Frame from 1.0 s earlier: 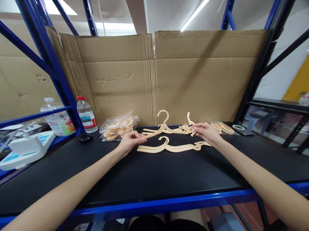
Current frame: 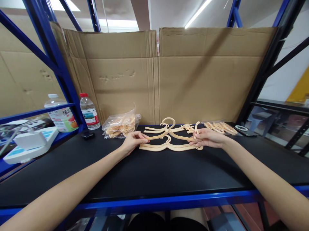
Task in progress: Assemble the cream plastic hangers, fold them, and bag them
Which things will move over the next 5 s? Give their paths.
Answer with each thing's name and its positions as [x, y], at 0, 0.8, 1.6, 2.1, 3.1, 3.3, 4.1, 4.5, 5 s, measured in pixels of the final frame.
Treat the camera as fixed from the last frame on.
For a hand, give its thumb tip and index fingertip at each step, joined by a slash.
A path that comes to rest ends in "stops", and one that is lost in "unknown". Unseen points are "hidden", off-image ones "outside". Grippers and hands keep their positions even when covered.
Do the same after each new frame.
cream plastic hanger body: [168, 132] [167, 130] [165, 128] [168, 150] [168, 145] stops
cream hanger arm piece: [196, 128] [197, 125] [203, 124] [205, 144] stops
left hand: [148, 142]/[143, 141] [149, 141]/[142, 140] [144, 136]/[136, 137] [145, 153]/[141, 151] [146, 144]/[145, 145] [141, 136]/[140, 140] [135, 140]/[134, 143] stops
right hand: [193, 136]/[194, 136] [190, 135]/[195, 132] [199, 124]/[198, 123] [206, 145]/[207, 144] [201, 142]/[202, 140] [198, 132]/[200, 133] [199, 129]/[201, 130] stops

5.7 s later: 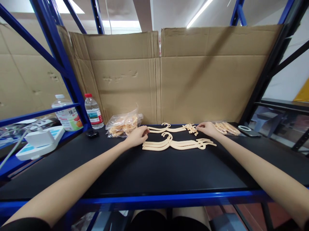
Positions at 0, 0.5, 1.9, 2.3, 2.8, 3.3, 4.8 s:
cream plastic hanger body: [167, 130] [166, 129] [161, 128] [162, 132] [163, 134] [163, 133] [165, 130]
cream hanger arm piece: hidden [195, 128] [192, 118] [198, 128] [196, 129] [196, 128] [205, 135]
left hand: [145, 135]/[149, 134] [157, 132]/[157, 129] [148, 137]/[151, 136] [150, 139]/[152, 138] [150, 139]/[153, 138] [150, 139]/[153, 138] [149, 138]/[149, 139]
right hand: [196, 128]/[197, 129] [193, 129]/[196, 131] [196, 126]/[197, 128] [191, 135]/[192, 135] [191, 138]/[192, 137] [189, 137]/[192, 136] [206, 136]/[204, 134]

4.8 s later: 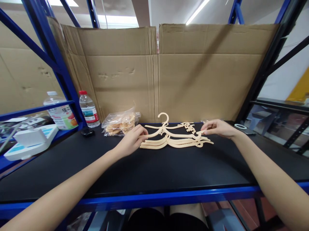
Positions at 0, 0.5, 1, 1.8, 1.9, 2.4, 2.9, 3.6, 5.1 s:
cream plastic hanger body: [163, 128] [169, 150] [166, 145] stops
cream hanger arm piece: [202, 133] [207, 145] [202, 143] stops
smartphone: [248, 132] [248, 132] [248, 132] [248, 132] [248, 132] [248, 132] [243, 130] [246, 129] [243, 128]
left hand: [146, 136]/[147, 138] [153, 154]/[151, 156] [150, 148]/[149, 149] [148, 144]/[150, 145] [147, 144]/[150, 145] [146, 142]/[149, 146] [145, 140]/[148, 144] [147, 138]/[149, 142] [148, 140]/[150, 143]
right hand: [204, 134]/[201, 132] [209, 145]/[208, 144] [203, 144]/[203, 143] [201, 128]/[202, 130] [196, 130]/[196, 133] [199, 127]/[198, 129] [237, 124]/[240, 125] [240, 120]/[241, 120] [243, 130]/[246, 125]

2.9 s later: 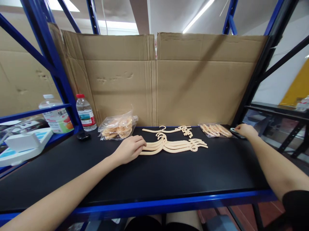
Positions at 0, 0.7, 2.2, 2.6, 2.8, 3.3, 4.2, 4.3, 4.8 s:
left hand: [142, 145]/[145, 148] [144, 143]/[146, 147] [145, 145]/[147, 148] [145, 144]/[147, 148] [145, 145]/[147, 148] [145, 145]/[147, 149] [150, 132]/[152, 131] [153, 132]/[153, 129] [155, 132]/[155, 129]
right hand: [234, 129]/[236, 129] [236, 124]/[237, 124] [239, 134]/[242, 129] [239, 136]/[243, 133] [239, 136]/[243, 134] [239, 136]/[243, 134] [192, 124]/[190, 125] [185, 126]/[185, 127] [181, 129]/[181, 128]

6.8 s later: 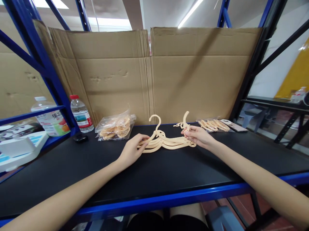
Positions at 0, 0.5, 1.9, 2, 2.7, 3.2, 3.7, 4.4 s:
cream plastic hanger body: [162, 142] [162, 142] [162, 142] [162, 142] [162, 142] [162, 142] [161, 141] [160, 134]
cream plastic hanger body: [162, 145] [162, 145] [162, 145] [162, 145] [162, 145] [162, 145] [161, 144] [160, 136]
cream plastic hanger body: [156, 132] [156, 132] [156, 132] [156, 131] [164, 146] [163, 148] [161, 146] [160, 138]
cream hanger with folding arm: [162, 139] [162, 139] [162, 139] [162, 139] [162, 139] [162, 139] [161, 138] [160, 132]
cream hanger with folding arm: [162, 137] [162, 137] [162, 137] [162, 137] [162, 137] [162, 137] [161, 136] [160, 130]
cream hanger arm piece: hidden hidden hidden hidden hidden hidden [199, 142] [192, 134]
cream hanger arm piece: [194, 144] [194, 144] hidden hidden hidden hidden [199, 144] [193, 136]
cream hanger arm piece: [185, 121] [192, 128] [193, 127] [193, 127] [200, 142] [196, 145] [201, 145] [196, 137]
left hand: [147, 143]/[149, 140] [147, 143]/[149, 140] [148, 144]/[150, 142] [147, 144]/[149, 141] [151, 153]/[152, 154] [152, 154]/[155, 149] [153, 151]/[155, 141] [154, 141]/[155, 134]
right hand: [184, 133]/[185, 131] [186, 134]/[187, 134] [181, 138]/[186, 135] [182, 136]/[186, 134] [199, 141]/[199, 141] [188, 137]/[186, 137] [171, 149]/[171, 137] [169, 140]/[171, 131]

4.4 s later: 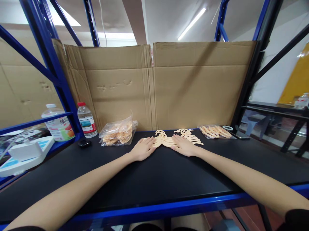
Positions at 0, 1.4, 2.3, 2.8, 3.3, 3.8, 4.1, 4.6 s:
left hand: [156, 147]/[157, 140] [152, 147]/[155, 142] [152, 148]/[150, 139] [150, 147]/[151, 140] [151, 148]/[152, 140] [139, 141]/[145, 138] [144, 145]/[150, 143] [152, 150]/[158, 149]
right hand: [171, 146]/[172, 137] [172, 147]/[173, 137] [174, 147]/[173, 137] [175, 146]/[175, 137] [176, 141]/[175, 134] [192, 129]/[190, 129] [189, 130]/[188, 131] [185, 133]/[186, 135]

